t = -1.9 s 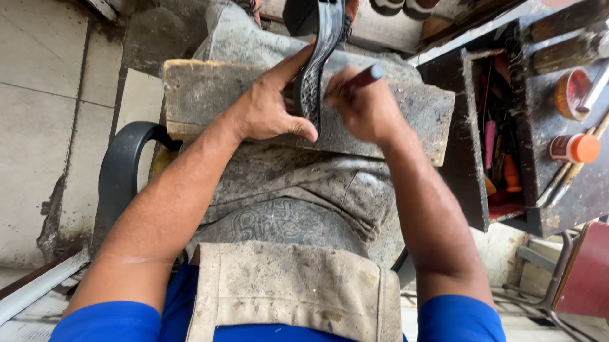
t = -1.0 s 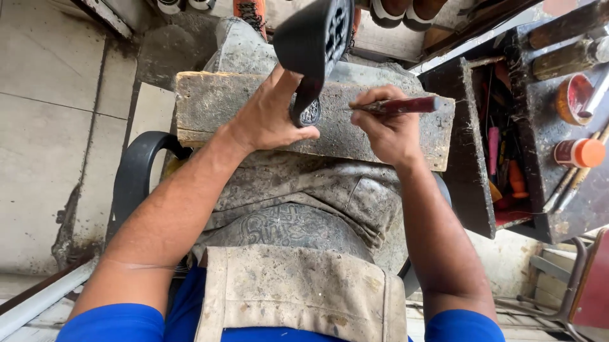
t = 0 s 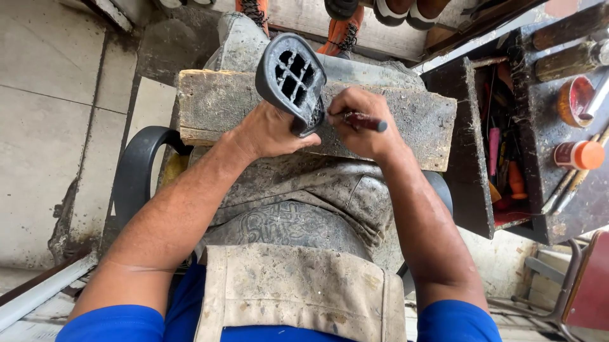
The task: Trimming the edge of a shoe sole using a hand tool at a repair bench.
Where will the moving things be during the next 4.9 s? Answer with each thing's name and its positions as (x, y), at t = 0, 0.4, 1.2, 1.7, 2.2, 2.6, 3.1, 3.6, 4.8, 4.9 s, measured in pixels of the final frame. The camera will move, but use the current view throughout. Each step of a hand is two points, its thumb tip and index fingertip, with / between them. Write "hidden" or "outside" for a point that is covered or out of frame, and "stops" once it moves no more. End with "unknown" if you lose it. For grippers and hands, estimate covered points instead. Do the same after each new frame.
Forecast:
black heeled shoe sole: (295, 84) (287, 96) (286, 156) (282, 175) (296, 197) (303, 196) (301, 198) (300, 197) (308, 172) (307, 171)
knife with dark red handle: (360, 121) (362, 104) (361, 95) (366, 102) (359, 119) (362, 125) (358, 136) (346, 168) (381, 102) (378, 95)
left hand: (320, 137)/(315, 93) (321, 140)/(311, 117) (322, 150)/(319, 118) (322, 158)/(313, 131) (319, 155)/(315, 149) (323, 156)/(314, 151) (325, 161)/(316, 155) (318, 156)/(309, 151) (325, 156)/(328, 130) (326, 158)/(326, 131)
right hand: (334, 119)/(335, 116) (333, 112)/(335, 108) (331, 115)/(337, 109) (335, 117)/(342, 114) (328, 139)/(335, 132) (328, 141)/(335, 136) (318, 153)/(328, 148) (318, 156)/(332, 157) (348, 101)/(355, 97) (345, 97)/(354, 94)

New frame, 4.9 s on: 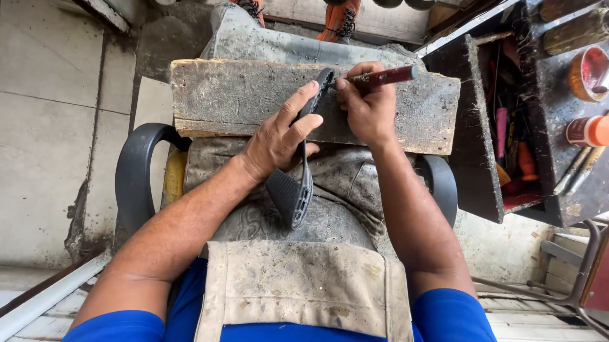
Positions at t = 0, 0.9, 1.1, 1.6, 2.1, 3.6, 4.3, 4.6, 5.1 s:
black heeled shoe sole: (304, 160) (299, 149) (298, 147) (295, 143) (300, 105) (308, 127) (310, 134) (313, 137) (315, 138)
knife with dark red handle: (375, 79) (355, 115) (344, 129) (334, 170) (412, 135) (365, 133) (353, 184) (358, 185) (361, 184)
left hand: (323, 146)/(321, 118) (315, 138)/(298, 119) (313, 144)/(298, 118) (320, 144)/(293, 115) (272, 90)/(289, 78) (305, 158)/(308, 138) (300, 152)/(308, 159) (300, 154)/(306, 162) (292, 142)/(311, 158)
right hand: (341, 83)/(350, 79) (321, 126)/(329, 119) (310, 151)/(318, 147) (305, 201)/(310, 192) (380, 136)/(388, 133) (336, 134)/(345, 127) (313, 195)/(326, 189) (318, 192)/(330, 186) (318, 193)/(329, 187)

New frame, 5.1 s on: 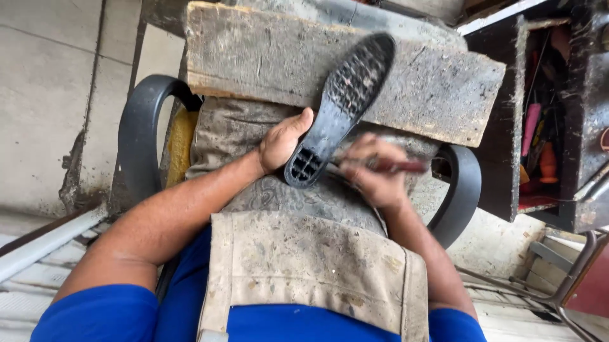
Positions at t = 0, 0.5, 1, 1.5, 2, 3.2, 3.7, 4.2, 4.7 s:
black heeled shoe sole: (340, 109) (340, 106) (337, 103) (331, 104) (338, 106) (330, 104) (334, 102) (329, 106) (324, 87)
knife with dark red handle: (383, 165) (381, 153) (377, 141) (371, 109) (369, 132) (349, 166) (343, 175) (362, 165) (381, 110)
left hand: (314, 110)/(332, 130) (321, 109)/(334, 132) (319, 107)/(331, 128) (315, 110)/(327, 127) (317, 108)/(333, 123) (311, 102)/(323, 120) (321, 102)/(330, 117) (311, 111)/(324, 125) (316, 152)/(297, 100)
right hand: (336, 169)/(348, 164) (331, 150)/(341, 146) (327, 136)/(337, 135) (334, 101)/(345, 96) (331, 131)/(340, 127) (305, 158)/(318, 155) (299, 176)/(306, 176) (319, 183)/(327, 180) (339, 102)/(355, 99)

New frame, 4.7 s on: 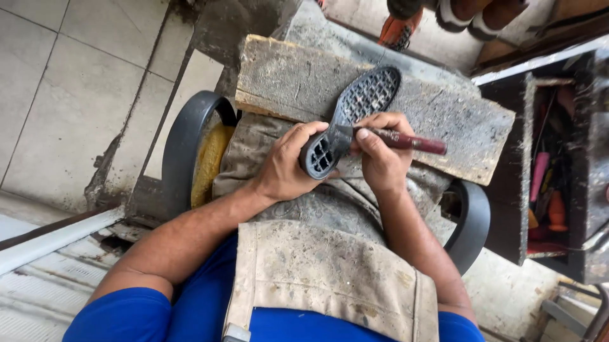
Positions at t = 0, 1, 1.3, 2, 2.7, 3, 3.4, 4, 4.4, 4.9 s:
black heeled shoe sole: (350, 116) (370, 103) (361, 122) (369, 119) (366, 116) (366, 115) (364, 115) (365, 119) (397, 84) (394, 84)
knife with dark red handle: (398, 140) (384, 122) (408, 101) (390, 87) (397, 81) (402, 72) (399, 85) (400, 91) (406, 115) (398, 122)
left hand: (337, 171)/(326, 124) (331, 150)/(340, 115) (338, 138)/(347, 95) (344, 107)/(345, 65) (344, 108)/(345, 68) (344, 108)/(348, 67) (344, 108)/(346, 70) (348, 111)/(349, 72) (366, 120)/(343, 88) (365, 108)/(341, 90)
right hand: (362, 130)/(376, 128) (332, 133)/(345, 126) (367, 112)/(375, 99) (342, 85)/(353, 77) (351, 78)/(362, 71) (356, 74)/(368, 66) (349, 81)/(362, 73) (348, 91)/(364, 82) (366, 97)/(380, 98) (358, 94)/(369, 98)

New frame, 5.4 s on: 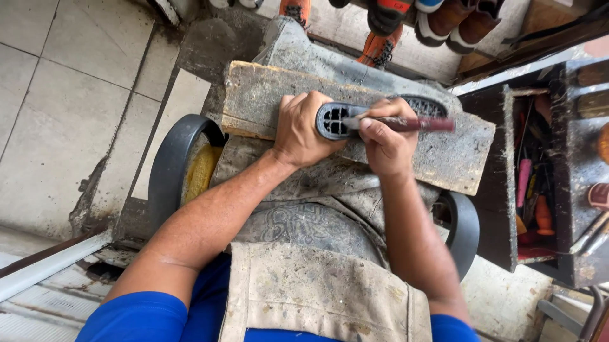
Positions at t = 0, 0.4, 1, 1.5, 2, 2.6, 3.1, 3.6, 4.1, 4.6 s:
black heeled shoe sole: (366, 112) (377, 113) (373, 127) (341, 150) (337, 153) (337, 151) (337, 154) (331, 148) (330, 150) (346, 146)
knife with dark red handle: (400, 124) (402, 134) (383, 112) (405, 112) (393, 111) (393, 120) (391, 142) (366, 178) (375, 170) (414, 153)
left hand: (349, 136)/(328, 108) (355, 137)/(330, 111) (344, 138)/(333, 112) (352, 132)/(348, 90) (343, 128)/(351, 84) (328, 117)/(344, 100) (337, 121)/(350, 104) (332, 120)/(350, 95) (325, 117)/(350, 87) (362, 115)/(386, 84)
right hand: (364, 119)/(374, 115) (365, 114)/(377, 117) (335, 133)/(342, 125) (364, 96)/(376, 95) (341, 126)/(350, 118) (345, 109)/(355, 110) (346, 132)/(356, 132) (335, 154)/(330, 170) (333, 152)/(335, 163) (373, 142)/(385, 137)

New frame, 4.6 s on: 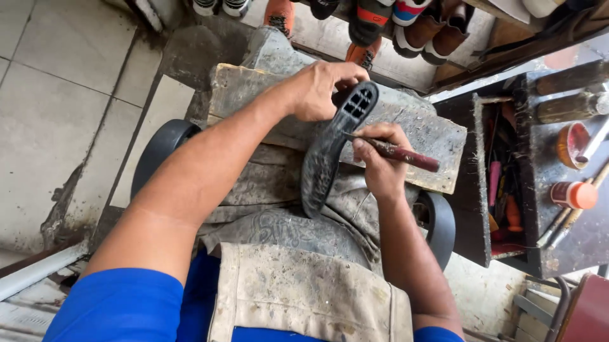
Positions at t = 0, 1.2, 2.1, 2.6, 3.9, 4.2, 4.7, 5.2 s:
black heeled shoe sole: (331, 147) (327, 129) stops
knife with dark red handle: (395, 152) (362, 94) (360, 96) (360, 111) (369, 112) (373, 115) (373, 102) (363, 107)
left hand: (346, 117)/(367, 88) (338, 82)/(339, 77) stops
right hand: (356, 142)/(367, 138) (326, 107)/(332, 103) (324, 111)/(331, 105) (324, 116)/(332, 116) (335, 109)/(343, 107) (333, 127)/(341, 124) (338, 102)/(347, 99) (325, 122)/(333, 116)

